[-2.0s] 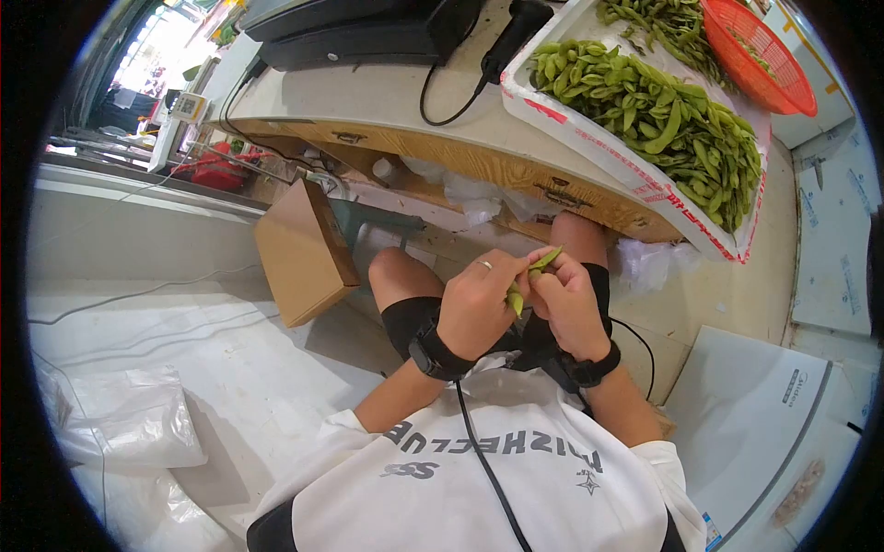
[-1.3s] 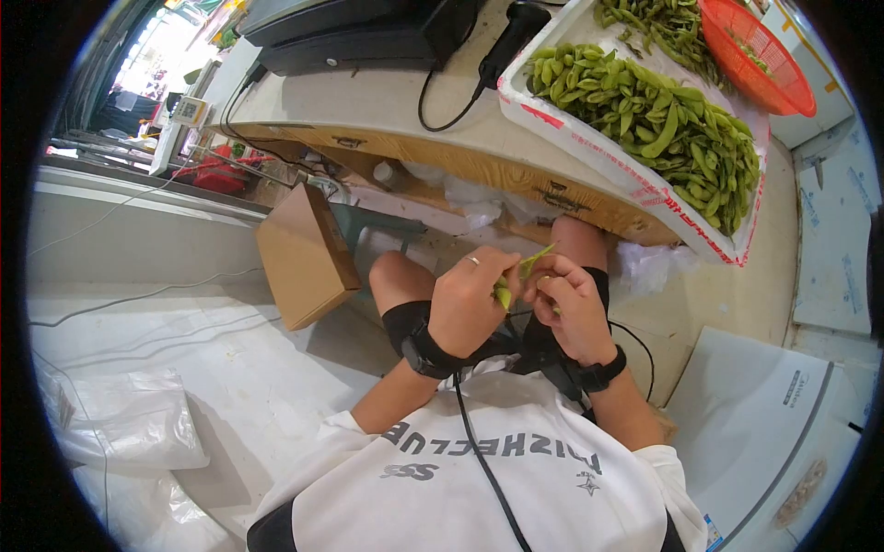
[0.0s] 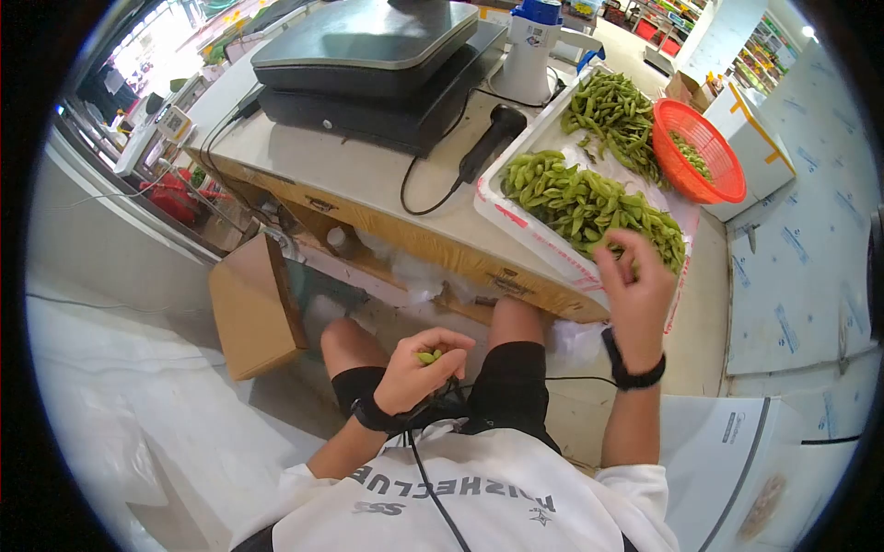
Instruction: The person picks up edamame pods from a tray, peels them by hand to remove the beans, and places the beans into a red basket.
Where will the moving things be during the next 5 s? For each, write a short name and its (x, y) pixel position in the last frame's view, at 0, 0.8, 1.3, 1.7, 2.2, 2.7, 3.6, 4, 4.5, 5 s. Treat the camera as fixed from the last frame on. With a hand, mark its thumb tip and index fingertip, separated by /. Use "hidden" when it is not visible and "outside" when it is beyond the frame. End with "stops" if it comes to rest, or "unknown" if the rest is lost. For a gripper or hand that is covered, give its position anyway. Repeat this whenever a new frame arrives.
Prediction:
green edamame pod: hidden (490, 357) (490, 333) (488, 335) (493, 334) (490, 329) (484, 336) (482, 338) (483, 344) (485, 346)
handful of edamame pods: (428, 357) (465, 373) (444, 352) (444, 354) (460, 363) (448, 352) (456, 360) (451, 358) (451, 359) (441, 353)
handful of shelled beans: hidden (528, 352) (515, 350) (512, 350) (513, 345) hidden hidden hidden hidden (507, 352)
left hand: (461, 356)/(470, 344) (489, 385)/(494, 365) (474, 350)/(476, 346) (475, 352)/(474, 348) (482, 356)/(480, 337) (474, 344)/(473, 338) (473, 353)/(472, 336) (473, 355)/(473, 334) (471, 357)/(473, 341) (472, 351)/(475, 349)
right hand: (593, 257)/(607, 241) (498, 352)/(500, 348) (496, 348)/(490, 346) (493, 349)/(490, 351) (493, 346)/(497, 347) (482, 339)/(484, 343) (497, 337)/(489, 340) (490, 343)/(480, 344) (494, 346)/(486, 342) (490, 345)/(488, 345)

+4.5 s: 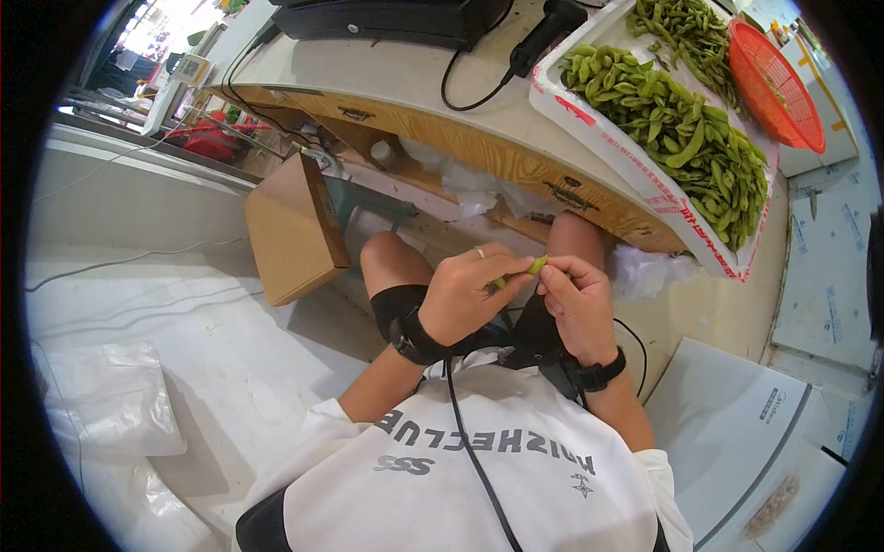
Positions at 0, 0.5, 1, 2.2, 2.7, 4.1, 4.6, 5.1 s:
green edamame pod: (537, 265) (540, 268) (534, 262) (791, 136) hidden hidden hidden hidden
handful of shelled beans: hidden (565, 278) (559, 273) (817, 196) hidden (610, 295) (594, 285) (575, 285)
left hand: (521, 280)/(525, 261) (523, 273)/(527, 270) (522, 268)/(522, 259) (526, 277)/(530, 275) (537, 298)/(539, 266) (498, 258)/(516, 274) (530, 287)/(536, 272) (527, 283)/(531, 277)
right hand: (551, 268)/(541, 263) (546, 267)/(543, 266) (541, 263)/(538, 265) (799, 156)/(804, 160) (641, 263)/(641, 244) (572, 296)/(580, 291) (566, 279)/(565, 274) (551, 276)/(548, 276)

